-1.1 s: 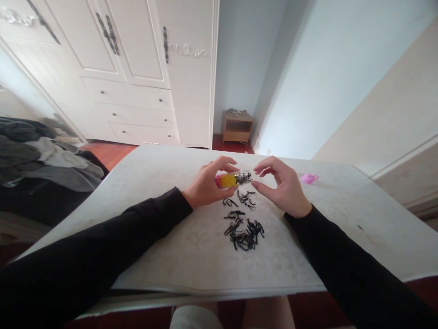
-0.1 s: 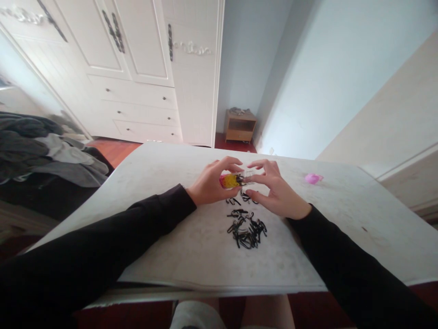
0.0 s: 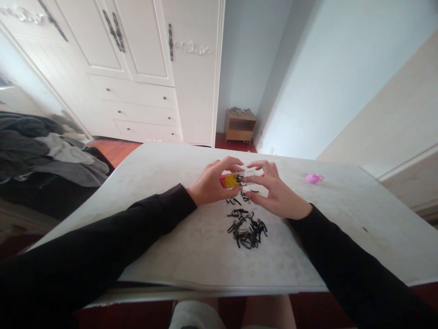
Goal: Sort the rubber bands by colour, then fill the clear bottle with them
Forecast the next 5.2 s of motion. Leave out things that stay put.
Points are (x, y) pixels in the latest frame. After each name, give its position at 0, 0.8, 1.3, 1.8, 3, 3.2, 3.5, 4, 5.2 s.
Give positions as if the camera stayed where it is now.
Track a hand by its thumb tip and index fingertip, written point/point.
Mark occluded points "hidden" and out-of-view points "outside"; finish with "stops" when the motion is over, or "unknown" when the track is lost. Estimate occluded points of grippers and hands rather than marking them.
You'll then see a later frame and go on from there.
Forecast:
clear bottle with coloured rubber bands: (235, 180) (230, 167) (232, 170) (235, 179) (232, 166) stops
small pinch of black rubber bands: (250, 196) (250, 196) (249, 188) (250, 177) hidden hidden hidden hidden hidden
bunch of black rubber bands: hidden hidden hidden (254, 191) (255, 193) (253, 190) (252, 194) (253, 197) (244, 197)
left hand: (238, 186)/(242, 168) (234, 172)/(231, 156) (234, 175)/(234, 159) (237, 184)/(243, 168) (236, 173)/(231, 153) (236, 173)/(232, 153) (236, 173)/(232, 153) (236, 174)/(233, 154) (238, 175)/(235, 156)
right hand: (244, 194)/(238, 184) (251, 201)/(251, 189) (252, 188)/(251, 190) (254, 177)/(252, 178) (260, 192)/(256, 193) (257, 192)/(251, 191) (254, 195)/(249, 194) (257, 194)/(254, 200) (247, 193)/(245, 199)

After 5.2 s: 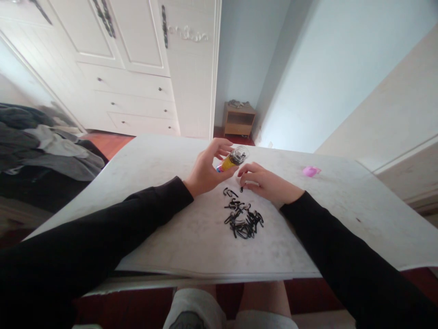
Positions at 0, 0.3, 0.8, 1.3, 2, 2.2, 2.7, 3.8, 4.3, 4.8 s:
bunch of black rubber bands: (242, 189) (235, 194) (228, 196) (248, 167) (244, 165) (244, 165) hidden hidden hidden hidden
left hand: (235, 167)/(232, 148) (235, 167)/(232, 148) (234, 168)/(233, 148) (229, 166)/(230, 149) (235, 173)/(236, 155) (235, 172)/(236, 155) (236, 172)/(236, 153) (238, 174)/(238, 156) (239, 175)/(239, 158) (239, 174)/(241, 159)
right hand: (245, 186)/(242, 191) (238, 194)/(236, 196) (232, 196)/(223, 200) (250, 169)/(249, 172) (247, 165)/(247, 166) (250, 164)/(247, 164) (253, 162)/(248, 165) (249, 166)/(243, 171) (252, 165)/(248, 172) (243, 173)/(235, 173)

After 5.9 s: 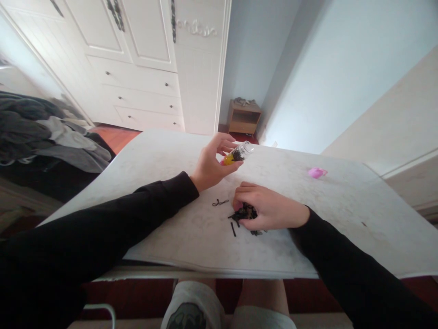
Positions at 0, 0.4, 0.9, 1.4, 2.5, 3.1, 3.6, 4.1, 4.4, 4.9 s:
clear bottle with coloured rubber bands: (235, 155) (236, 156) (237, 162) (239, 166) (239, 167) (239, 166) (239, 166) (236, 155) (237, 157) (235, 160)
bunch of black rubber bands: (241, 215) (246, 191) (262, 162) (255, 165) (250, 167) hidden hidden hidden hidden hidden
bunch of black rubber bands: hidden hidden (246, 201) (246, 201) (246, 201) (246, 201) (246, 201) (246, 201) (244, 196) (261, 160)
left hand: (240, 162)/(234, 144) (240, 162)/(235, 146) (239, 167)/(242, 152) (242, 172)/(244, 156) (243, 173)/(245, 155) (243, 172)/(245, 155) (245, 173)/(246, 155) (241, 163)/(233, 143) (241, 164)/(236, 145) (237, 166)/(239, 149)
right hand: (243, 221)/(240, 216) (245, 193)/(245, 194) (259, 162)/(259, 162) (256, 167)/(258, 169) (258, 166)/(252, 171) (254, 171)/(245, 172) (256, 167)/(249, 170) (247, 194)/(252, 188) (247, 200)/(250, 198) (259, 164)/(260, 165)

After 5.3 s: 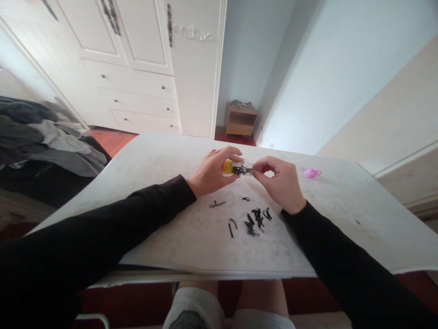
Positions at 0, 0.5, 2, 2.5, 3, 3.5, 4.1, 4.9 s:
clear bottle with coloured rubber bands: (234, 167) (235, 168) (234, 161) stops
bunch of black rubber bands: (217, 204) (217, 204) (217, 204) (215, 205) (217, 208) (234, 222) (233, 226) (231, 231)
left hand: (237, 173)/(241, 158) (239, 174)/(240, 156) (239, 168)/(234, 149) stops
right hand: (252, 169)/(251, 170) (258, 164)/(253, 173) (248, 176)/(248, 179) (222, 202)/(223, 209) (221, 204)/(221, 210) (237, 220)/(242, 225) (238, 223)/(235, 227) (233, 232)/(230, 234)

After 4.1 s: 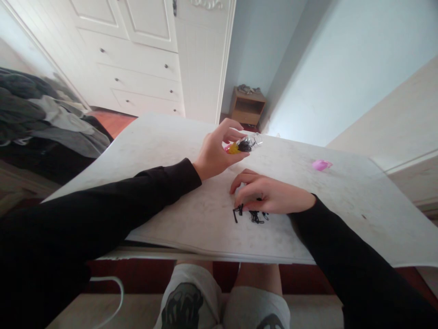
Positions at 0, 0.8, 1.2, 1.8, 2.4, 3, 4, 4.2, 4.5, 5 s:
clear bottle with coloured rubber bands: (242, 145) (243, 146) (242, 146) (243, 149) (243, 154) (244, 153) (245, 145) stops
bunch of black rubber bands: (237, 212) (235, 217) (235, 219) (271, 143) (259, 152) (255, 153) hidden hidden hidden hidden
left hand: (246, 154)/(243, 133) (246, 155)/(244, 133) (246, 155)/(243, 134) (247, 158)/(246, 138) (246, 162)/(249, 142) (248, 161)/(249, 140) (247, 156)/(244, 132) stops
right hand: (242, 209)/(239, 213) (237, 218)/(234, 219) (236, 217)/(237, 222) (271, 148)/(274, 149) (263, 155)/(263, 157) (267, 152)/(260, 158) (252, 187)/(252, 188) (255, 186)/(256, 191) (266, 202)/(267, 203) (265, 211)/(261, 203)

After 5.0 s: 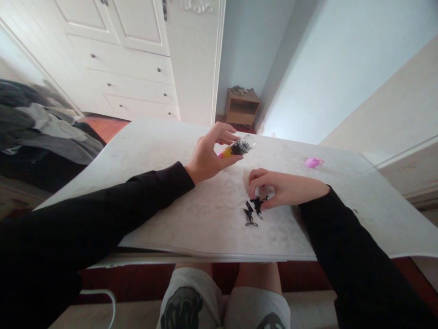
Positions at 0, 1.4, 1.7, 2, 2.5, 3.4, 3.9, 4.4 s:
clear bottle with coloured rubber bands: (237, 148) (236, 154) (236, 156) (237, 157) (238, 156) (237, 148) (237, 148) (234, 151)
bunch of black rubber bands: (257, 204) (253, 156) (252, 157) (247, 158) hidden hidden hidden hidden
bunch of black rubber bands: (248, 213) (248, 213) (248, 213) (248, 213) (248, 213) (248, 213) (243, 209) (256, 149)
left hand: (239, 157)/(235, 135) (237, 161)/(242, 145) (239, 163)/(243, 148) (241, 164)/(244, 147) (242, 163)/(242, 142) (241, 156)/(235, 135) (240, 157)/(236, 136) (237, 157)/(238, 141)
right hand: (259, 210)/(255, 202) (256, 158)/(255, 158) (254, 157)/(260, 160) (253, 158)/(250, 161) (262, 153)/(254, 160) (257, 202)/(243, 206) (245, 207)/(247, 210) (261, 152)/(261, 152)

